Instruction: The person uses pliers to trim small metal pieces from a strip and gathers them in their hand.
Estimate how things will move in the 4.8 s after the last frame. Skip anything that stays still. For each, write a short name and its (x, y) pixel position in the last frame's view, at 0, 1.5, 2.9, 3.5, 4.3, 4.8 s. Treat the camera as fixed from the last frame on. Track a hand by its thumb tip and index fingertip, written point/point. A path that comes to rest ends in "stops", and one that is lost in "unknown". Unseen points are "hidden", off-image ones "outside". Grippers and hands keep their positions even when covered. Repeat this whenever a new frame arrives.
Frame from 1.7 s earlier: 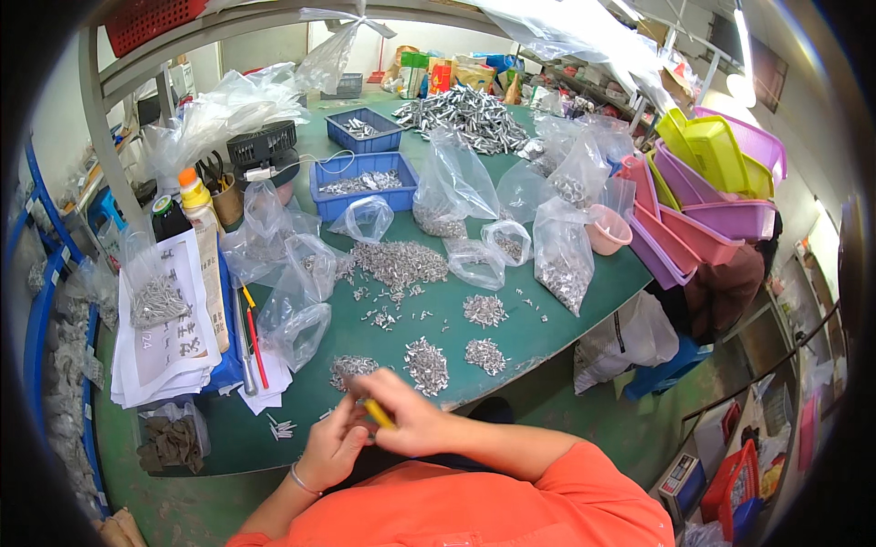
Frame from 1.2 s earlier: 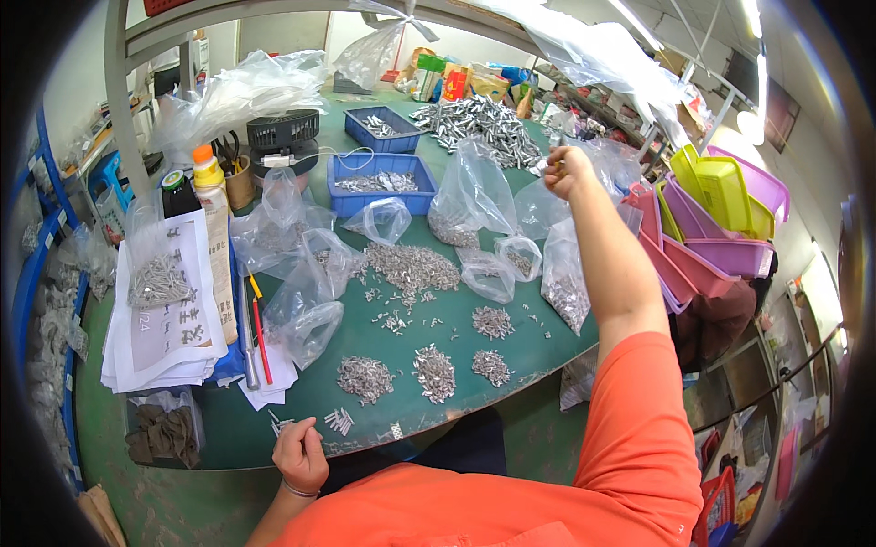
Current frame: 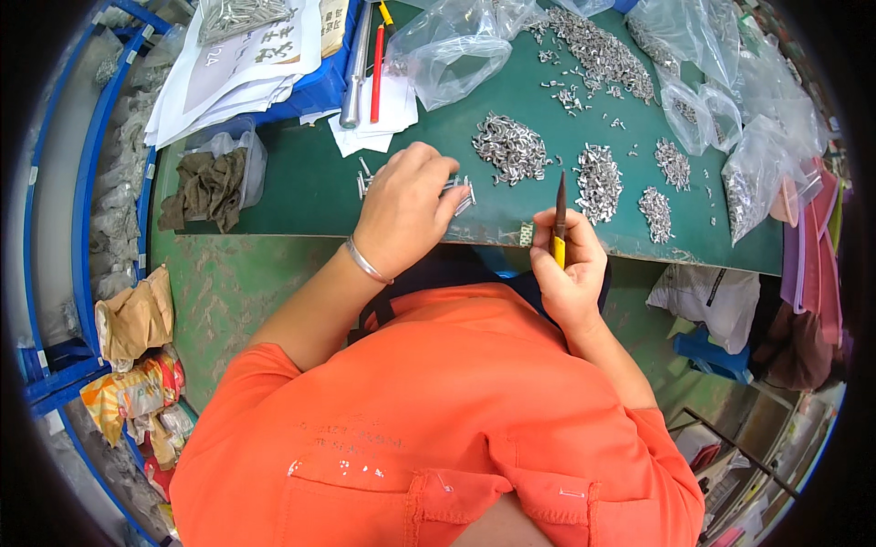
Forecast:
yellow-handled pliers: (560, 230) (543, 207) outside (516, 193) (510, 196) (524, 195)
small metal pin: (450, 183) (483, 217) hidden hidden hidden hidden
left hand: (455, 184)/(453, 168) (475, 205)/(482, 199) (392, 196)/(397, 194) (445, 195)/(447, 188) (360, 181)/(364, 172) (377, 173)/(378, 163)
right hand: (535, 250)/(536, 218) (500, 215)/(513, 202) outside (500, 213)/(505, 196) (493, 200)/(498, 188) (504, 198)/(509, 190)

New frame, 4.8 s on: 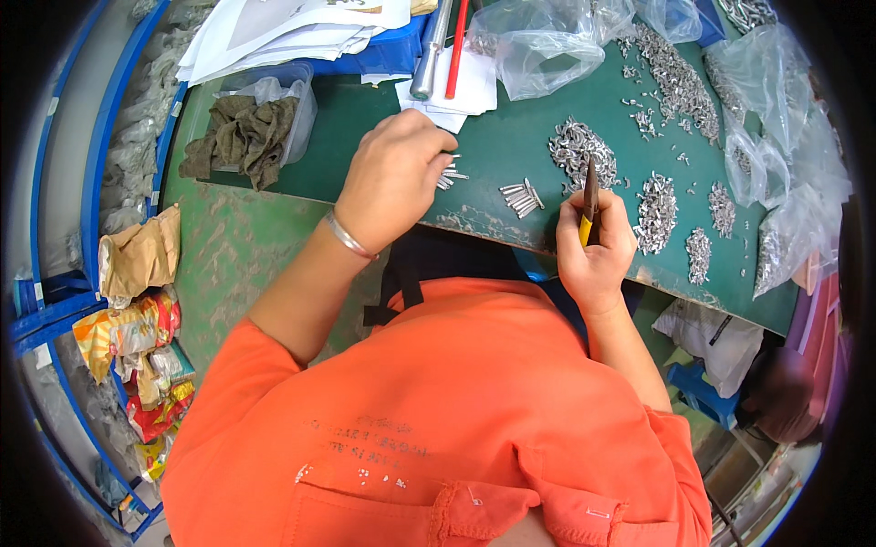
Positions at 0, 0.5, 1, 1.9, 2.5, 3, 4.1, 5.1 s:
yellow-handled pliers: (589, 211) (583, 211) (580, 213) (705, 4) (606, 194) (593, 217) (552, 246) (605, 221)
small metal pin: hidden hidden hidden hidden (431, 144) hidden (511, 202) (516, 189)
left hand: (442, 152)/(446, 143) (451, 143)/(455, 137) (465, 144)/(469, 138) (440, 143)/(438, 136) (415, 144)/(418, 132) (422, 138)/(432, 126) (509, 210)/(509, 188) (500, 190)/(509, 182)
right hand: (567, 208)/(576, 201) (567, 210)/(576, 204) (564, 212)/(574, 204) outside (564, 209)/(571, 196) (559, 235)/(562, 209) (567, 274)/(550, 228) (592, 254)/(581, 195)

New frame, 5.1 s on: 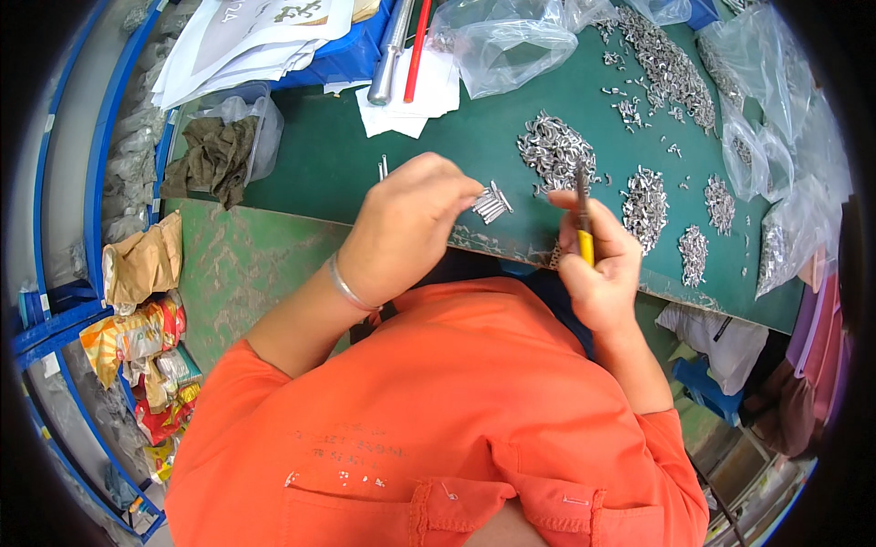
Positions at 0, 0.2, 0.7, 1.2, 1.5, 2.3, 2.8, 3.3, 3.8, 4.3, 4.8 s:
yellow-handled pliers: (583, 223) (573, 223) (577, 220) (576, 221) (564, 225) (555, 228) (558, 231) (555, 227) (544, 236) stops
small metal pin: hidden hidden (423, 183) (466, 197) (494, 206) (479, 185) hidden hidden hidden hidden hidden
small metal pin: hidden hidden hidden hidden hidden hidden hidden (418, 174) (455, 165) (492, 196) (489, 194)
left hand: (465, 194)/(474, 186) (477, 201)/(487, 188) (413, 180)/(415, 173) (430, 162)/(431, 156) (482, 205)/(481, 176) (464, 186)/(464, 168) (379, 128)/(384, 119) (407, 167)/(410, 158) (436, 160)/(438, 153) (474, 194)/(466, 187) (471, 199)/(471, 185)
right hand: (570, 258)/(556, 195) (561, 255)/(548, 196) (565, 255)/(549, 196) (565, 257)/(548, 196) (558, 256)/(544, 196) (556, 262)/(537, 200) (560, 262)/(542, 201) (559, 261)/(540, 199) (556, 264)/(530, 208) (556, 281)/(520, 218) (557, 280)/(519, 220)

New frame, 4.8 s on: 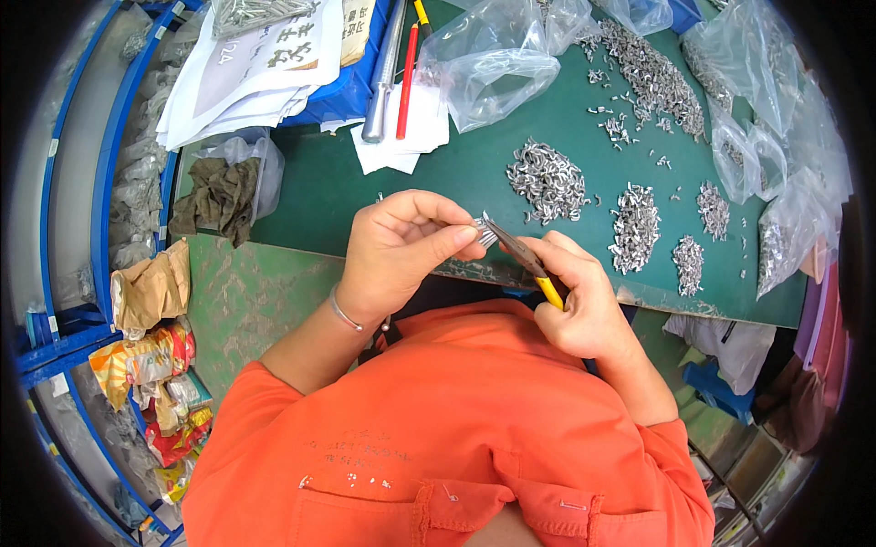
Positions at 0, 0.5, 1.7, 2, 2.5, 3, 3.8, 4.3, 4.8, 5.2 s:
yellow-handled pliers: (532, 264) (532, 267) (570, 247) (568, 250) (540, 259) (525, 253) (532, 261) (548, 247) (646, 77) (701, 6)
small metal pin: hidden hidden hidden hidden (445, 198) (476, 223) (482, 237) (493, 235) (586, 103) hidden
left hand: (463, 230)/(462, 217) (472, 234)/(475, 219) (451, 205)/(455, 195) (389, 195)/(394, 185) (438, 205)/(441, 192) (463, 231)/(472, 220) (473, 248)/(479, 245) (481, 246)/(483, 246) (471, 233)/(473, 205) (359, 205)/(358, 200)
right hand: (552, 301)/(512, 246) (549, 299)/(512, 245) (566, 278)/(548, 217) (566, 278)/(548, 221) (551, 282)/(528, 227) (546, 275)/(524, 223) (557, 281)/(528, 239) (534, 272)/(514, 231) (600, 91)/(611, 81) outside

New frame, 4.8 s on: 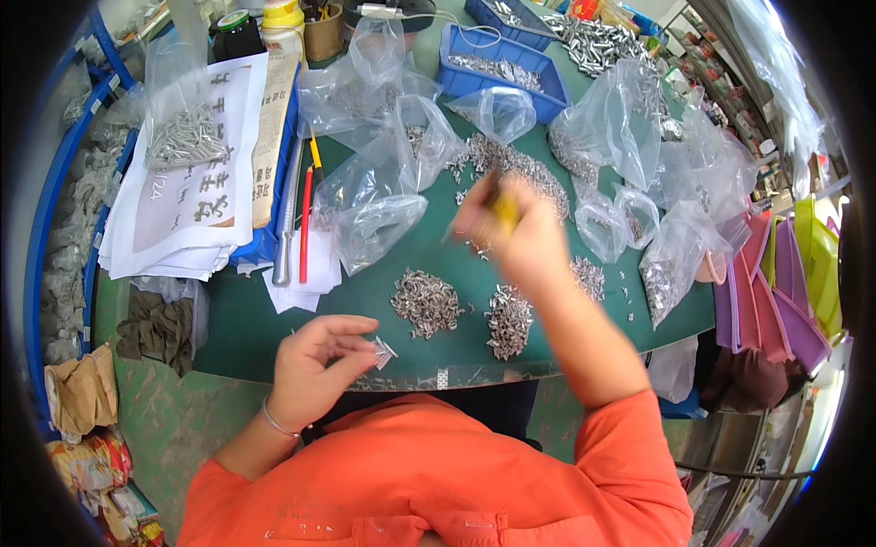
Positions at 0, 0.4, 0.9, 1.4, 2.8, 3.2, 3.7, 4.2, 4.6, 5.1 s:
yellow-handled pliers: (498, 200) (568, 91) (486, 302) (471, 340) (426, 379) (421, 375) (469, 341) (452, 350) (447, 350) (425, 367)
small metal pin: hidden hidden (322, 339) hidden (381, 360) (379, 359) (371, 342) (368, 335) stops
small metal pin: hidden hidden hidden hidden hidden hidden hidden (312, 337) (319, 340) (354, 345)
left hand: (369, 354)/(367, 332) (277, 338)/(275, 334) (318, 347)/(316, 336) (311, 324)/(309, 319) (369, 366)/(375, 362) (367, 364)/(371, 364) (358, 346)/(360, 339) (299, 322)/(303, 313) (315, 339)/(312, 335) (348, 348)/(350, 336)
right hand: (458, 223)/(468, 210) (568, 69)/(564, 68) (454, 321)/(453, 304) (443, 361)/(440, 342) (445, 392)/(402, 357) (443, 388)/(405, 348) (469, 363)/(446, 313) (457, 368)/(432, 324) (456, 368)/(429, 328) (443, 381)/(409, 341)

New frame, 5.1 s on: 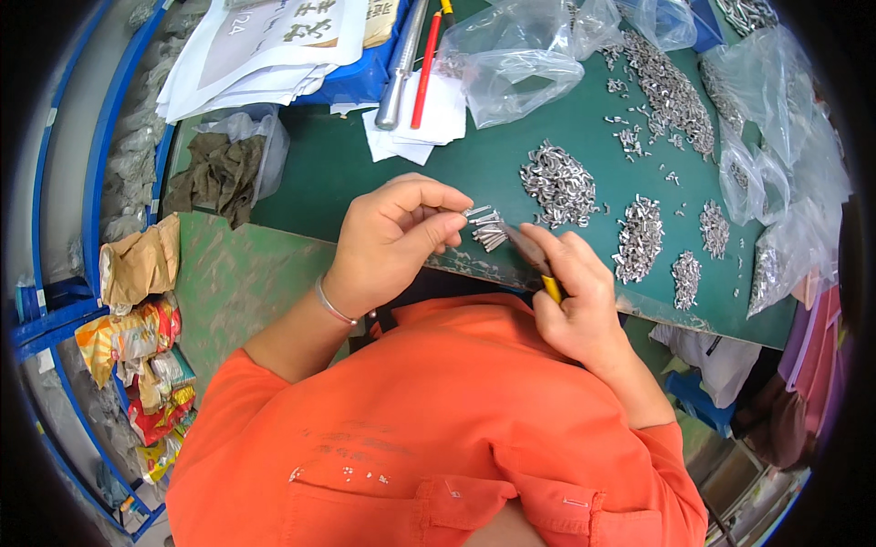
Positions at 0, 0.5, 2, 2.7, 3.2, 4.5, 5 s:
yellow-handled pliers: (538, 264) (533, 266) (560, 254) (533, 258) (536, 267) (536, 265) (537, 279)
small metal pin: (467, 215) (487, 234) hidden hidden hidden hidden hidden
small metal pin: hidden hidden (435, 192) (490, 234) stops
left hand: (457, 218)/(462, 204) (474, 237)/(479, 227) (427, 199)/(425, 189) (479, 239)/(483, 235) (482, 245)/(489, 246) (482, 239)/(485, 244) (484, 245)/(489, 252)
right hand: (551, 287)/(530, 228) (548, 292)/(523, 225) (564, 277)/(549, 221) (554, 275)/(532, 218) (557, 290)/(523, 232) (559, 290)/(525, 227) (555, 309)/(509, 247)

